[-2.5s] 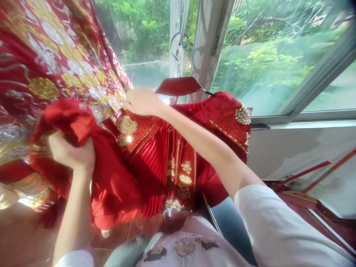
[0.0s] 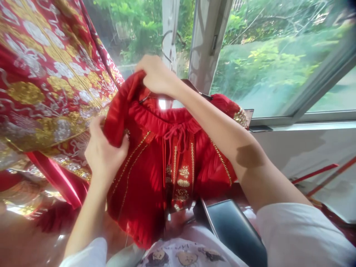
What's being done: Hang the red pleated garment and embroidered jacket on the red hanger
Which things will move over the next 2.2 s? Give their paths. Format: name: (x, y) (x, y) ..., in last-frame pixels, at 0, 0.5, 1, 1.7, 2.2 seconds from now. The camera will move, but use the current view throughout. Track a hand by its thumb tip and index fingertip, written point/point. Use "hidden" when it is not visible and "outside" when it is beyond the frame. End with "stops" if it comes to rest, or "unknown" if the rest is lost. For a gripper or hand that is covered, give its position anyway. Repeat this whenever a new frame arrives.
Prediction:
red jacket with gold embroidery: (120, 122) (119, 125) (133, 148) (127, 152) (127, 156)
red hanger with metal hook: (181, 87) (183, 87) (182, 88) (181, 88) (161, 91)
left hand: (126, 138)/(106, 119) (123, 137)/(121, 144) (146, 99)/(131, 96) (151, 101)/(149, 92) (151, 101)/(150, 94)
right hand: (146, 82)/(143, 85) (146, 83)/(142, 84) (143, 84)/(144, 83) (142, 85)/(143, 81) (167, 83)/(170, 88)

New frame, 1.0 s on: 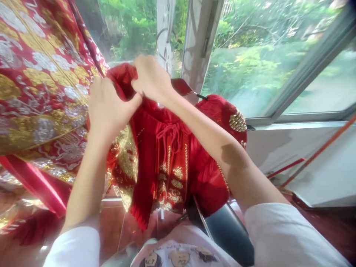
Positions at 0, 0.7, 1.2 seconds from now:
red jacket with gold embroidery: (127, 148) (121, 153) (121, 157)
red hanger with metal hook: (177, 87) (177, 87) (156, 90)
left hand: (140, 97)/(124, 94) (146, 99)/(144, 90) (146, 99)/(144, 92)
right hand: (137, 82)/(138, 80) (136, 83)/(137, 78) (162, 81)/(165, 87)

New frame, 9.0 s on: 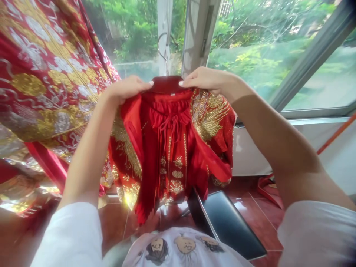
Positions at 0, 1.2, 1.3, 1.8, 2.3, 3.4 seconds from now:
red jacket with gold embroidery: (195, 133) (185, 133) (185, 134) (178, 136) (170, 136) (171, 136)
right hand: (179, 87)/(181, 91) (186, 65)/(185, 76) (187, 73)/(184, 83) (196, 145)/(202, 134) (165, 147)/(166, 158) (168, 158)/(166, 159)

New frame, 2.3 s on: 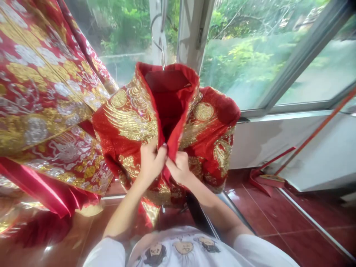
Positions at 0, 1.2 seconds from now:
left hand: (162, 146)/(160, 156) (160, 172)/(160, 179)
right hand: (165, 155)/(165, 166) (167, 164)/(164, 164)

